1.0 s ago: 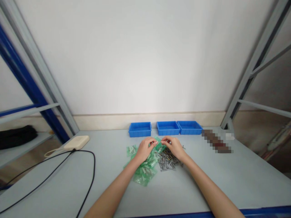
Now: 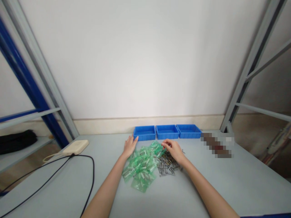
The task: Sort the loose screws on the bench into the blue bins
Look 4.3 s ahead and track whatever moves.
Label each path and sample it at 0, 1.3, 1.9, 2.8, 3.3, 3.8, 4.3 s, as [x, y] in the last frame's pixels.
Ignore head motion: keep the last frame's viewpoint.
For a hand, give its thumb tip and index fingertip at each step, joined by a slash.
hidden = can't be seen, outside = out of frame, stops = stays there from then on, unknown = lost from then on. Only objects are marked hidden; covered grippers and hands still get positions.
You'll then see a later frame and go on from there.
metal screw: [161, 144] [159, 144] [159, 144] [161, 143] [168, 132] hidden hidden
left hand: [136, 137]/[135, 134] [157, 145]/[157, 152] [157, 145]/[157, 152] [157, 148]/[156, 153] [155, 157]/[154, 158] [156, 154]/[155, 156] [157, 149]/[158, 152]
right hand: [162, 143]/[162, 148] [161, 144]/[163, 151] [162, 144]/[164, 152] [161, 141]/[162, 148] [169, 133]/[169, 137] [160, 149]/[159, 152] [161, 147]/[162, 153]

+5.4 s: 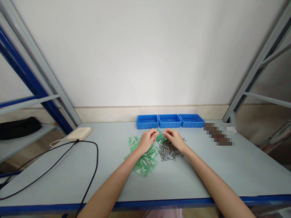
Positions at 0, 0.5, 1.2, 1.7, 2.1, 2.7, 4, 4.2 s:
metal screw: [161, 132] [161, 133] [163, 120] hidden hidden hidden hidden hidden
metal screw: hidden hidden hidden [163, 146] [161, 138] [161, 137] [161, 132] [161, 133]
left hand: [158, 133]/[158, 138] [158, 133]/[157, 140] [153, 129]/[154, 138] [155, 130]/[155, 139] [161, 137]/[159, 143] [161, 137]/[159, 141] [159, 133]/[159, 135] [158, 132]/[157, 139]
right hand: [163, 133]/[164, 137] [163, 133]/[164, 139] [166, 120]/[167, 122] [164, 149]/[163, 149] [164, 137]/[164, 138] [164, 136]/[163, 140] [164, 132]/[164, 137] [164, 133]/[166, 140]

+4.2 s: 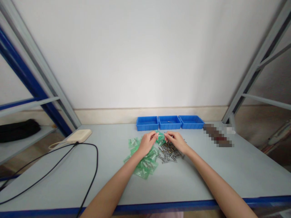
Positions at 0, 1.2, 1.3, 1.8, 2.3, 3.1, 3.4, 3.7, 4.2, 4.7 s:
metal screw: hidden [171, 147] [171, 147] [166, 142] [163, 138] [162, 135] [163, 136] [163, 136] [168, 123] hidden
left hand: [158, 134]/[157, 140] [157, 134]/[157, 141] [157, 134]/[157, 142] [163, 140]/[162, 142] [162, 138]/[161, 144] [161, 136]/[159, 142] [161, 136]/[160, 140] [161, 135]/[160, 138] [155, 131]/[156, 131] [157, 133]/[158, 138]
right hand: [165, 134]/[166, 141] [173, 150]/[173, 149] [173, 149]/[172, 149] [170, 144]/[168, 145] [166, 138]/[166, 140] [165, 135]/[166, 140] [164, 136]/[164, 137] [165, 136]/[167, 143] [172, 131]/[171, 129] [173, 149]/[174, 149]

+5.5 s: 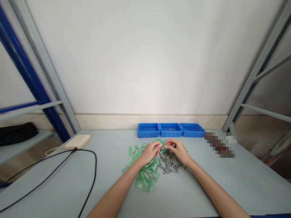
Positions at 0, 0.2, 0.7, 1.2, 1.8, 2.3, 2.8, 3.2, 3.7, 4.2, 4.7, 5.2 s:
metal screw: [164, 146] [164, 145] [165, 145] [165, 144] [165, 144] [172, 128] hidden hidden hidden hidden hidden hidden
left hand: [162, 145]/[162, 151] [163, 145]/[163, 150] [164, 145]/[163, 150] [163, 145]/[161, 151] [163, 145]/[162, 150] [158, 139]/[158, 147] [157, 140]/[158, 146] [157, 141]/[159, 148] [158, 142]/[159, 150] [161, 145]/[161, 149] [165, 147]/[165, 155] [166, 146]/[164, 152]
right hand: [165, 146]/[165, 146] [166, 144]/[166, 148] [168, 144]/[167, 151] [167, 144]/[169, 151] [167, 144]/[167, 148] [172, 125]/[173, 129] [171, 151]/[169, 150] [170, 154]/[167, 155] [171, 150]/[170, 152] [171, 149]/[170, 150] [171, 146]/[171, 148] [170, 147]/[170, 152]

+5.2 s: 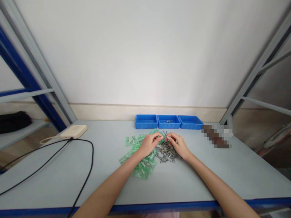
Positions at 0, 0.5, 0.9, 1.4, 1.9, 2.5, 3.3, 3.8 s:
metal screw: [165, 137] [164, 137] [165, 137] [169, 120] hidden hidden hidden hidden
metal screw: hidden hidden hidden hidden [165, 132] [159, 131] stops
left hand: [163, 137]/[161, 143] [162, 137]/[160, 142] [163, 137]/[161, 142] [154, 129]/[155, 138] [158, 133]/[158, 142] [159, 134]/[159, 138] [157, 131]/[155, 139] [156, 131]/[155, 137]
right hand: [167, 138]/[167, 143] [166, 137]/[166, 143] [167, 138]/[166, 142] [171, 115]/[172, 119] [167, 132]/[167, 133] [160, 130]/[160, 129] [160, 130]/[161, 135] [158, 132]/[159, 135]

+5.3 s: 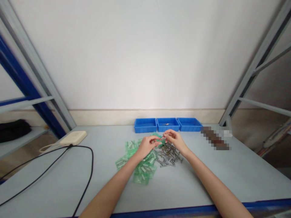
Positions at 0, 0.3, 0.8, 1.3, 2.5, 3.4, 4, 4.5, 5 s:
left hand: [161, 142]/[161, 141] [159, 138]/[159, 143] [159, 138]/[157, 145] [158, 137]/[156, 143] [153, 133]/[153, 141] [159, 139]/[158, 140] [160, 139]/[159, 144] [159, 137]/[156, 145] [159, 137]/[156, 145]
right hand: [164, 135]/[164, 135] [162, 137]/[163, 139] [163, 137]/[166, 144] [163, 137]/[164, 144] [167, 123]/[170, 123] [165, 141]/[165, 142] [163, 139]/[164, 142] [163, 138]/[164, 144] [163, 138]/[165, 145]

